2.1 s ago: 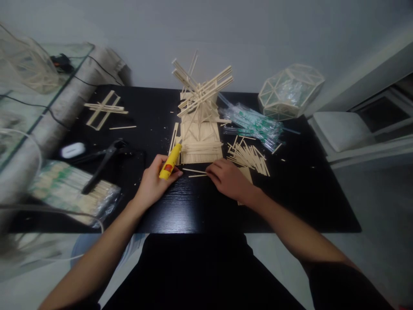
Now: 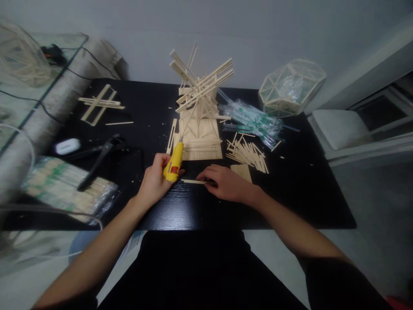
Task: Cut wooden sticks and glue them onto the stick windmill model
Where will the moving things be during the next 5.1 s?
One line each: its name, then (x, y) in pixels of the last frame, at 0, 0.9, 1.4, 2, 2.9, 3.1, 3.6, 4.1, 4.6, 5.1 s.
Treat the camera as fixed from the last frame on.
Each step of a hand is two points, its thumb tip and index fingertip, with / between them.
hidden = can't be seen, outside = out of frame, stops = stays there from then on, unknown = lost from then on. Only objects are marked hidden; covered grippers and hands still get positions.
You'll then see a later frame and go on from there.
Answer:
left hand: (180, 172)/(171, 162) (181, 170)/(171, 164) (180, 169)/(171, 163) (180, 169)/(172, 162) (171, 170)/(168, 172) (173, 169)/(167, 176) (179, 167)/(169, 176) (179, 167)/(167, 177) (179, 167)/(171, 175) (180, 170)/(176, 174)
right hand: (206, 183)/(197, 181) (202, 189)/(195, 186) (199, 198)/(197, 192) stops

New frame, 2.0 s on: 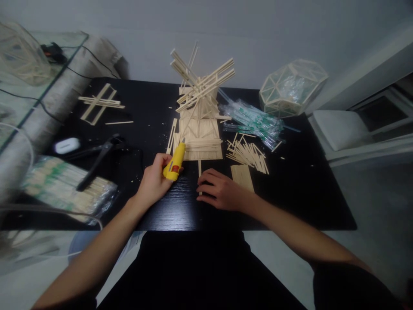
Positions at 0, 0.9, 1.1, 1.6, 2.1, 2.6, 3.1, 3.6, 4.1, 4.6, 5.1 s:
left hand: (180, 169)/(171, 162) (171, 170)/(168, 172) (173, 169)/(167, 176) (179, 167)/(169, 176) (179, 167)/(167, 177) (179, 167)/(171, 175) (180, 170)/(176, 174) (181, 168)/(177, 170) (182, 171)/(173, 176) (182, 173)/(172, 180) (180, 174)/(169, 182)

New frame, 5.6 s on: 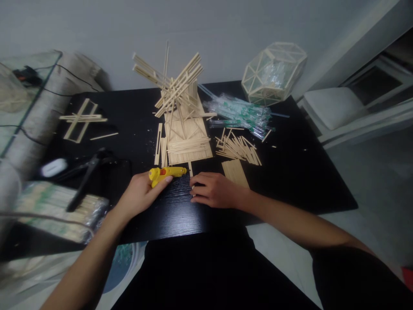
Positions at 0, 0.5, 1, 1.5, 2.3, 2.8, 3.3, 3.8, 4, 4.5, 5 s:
yellow hot glue gun: (166, 173) (166, 174) (167, 170) (168, 167) (132, 154) (138, 158) (134, 161) stops
left hand: (170, 178)/(159, 188) (170, 178)/(164, 185) (172, 175)/(162, 184) (172, 172)/(161, 182) (141, 161)/(137, 165) (136, 168)/(132, 157) (184, 177)/(185, 172) (186, 179)/(189, 171) (186, 179)/(189, 171) (191, 191)/(192, 169) (192, 195)/(194, 169)
right hand: (190, 200)/(193, 195) (190, 200)/(193, 195) (190, 200)/(194, 195) (190, 199)/(194, 195) (190, 200)/(194, 196) (191, 200)/(194, 196) (191, 200)/(195, 196) (191, 200)/(193, 196) (192, 204)/(193, 196) (200, 188)/(192, 174) (197, 191)/(191, 174)

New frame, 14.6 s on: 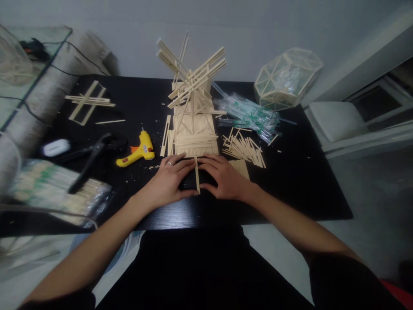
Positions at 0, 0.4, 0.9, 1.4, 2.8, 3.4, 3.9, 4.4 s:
left hand: (197, 191)/(200, 164) (197, 192)/(200, 165) (197, 192)/(199, 165) (197, 192)/(200, 165) (197, 192)/(200, 165) (198, 193)/(199, 164) (196, 186)/(198, 164) (192, 176)/(198, 172)

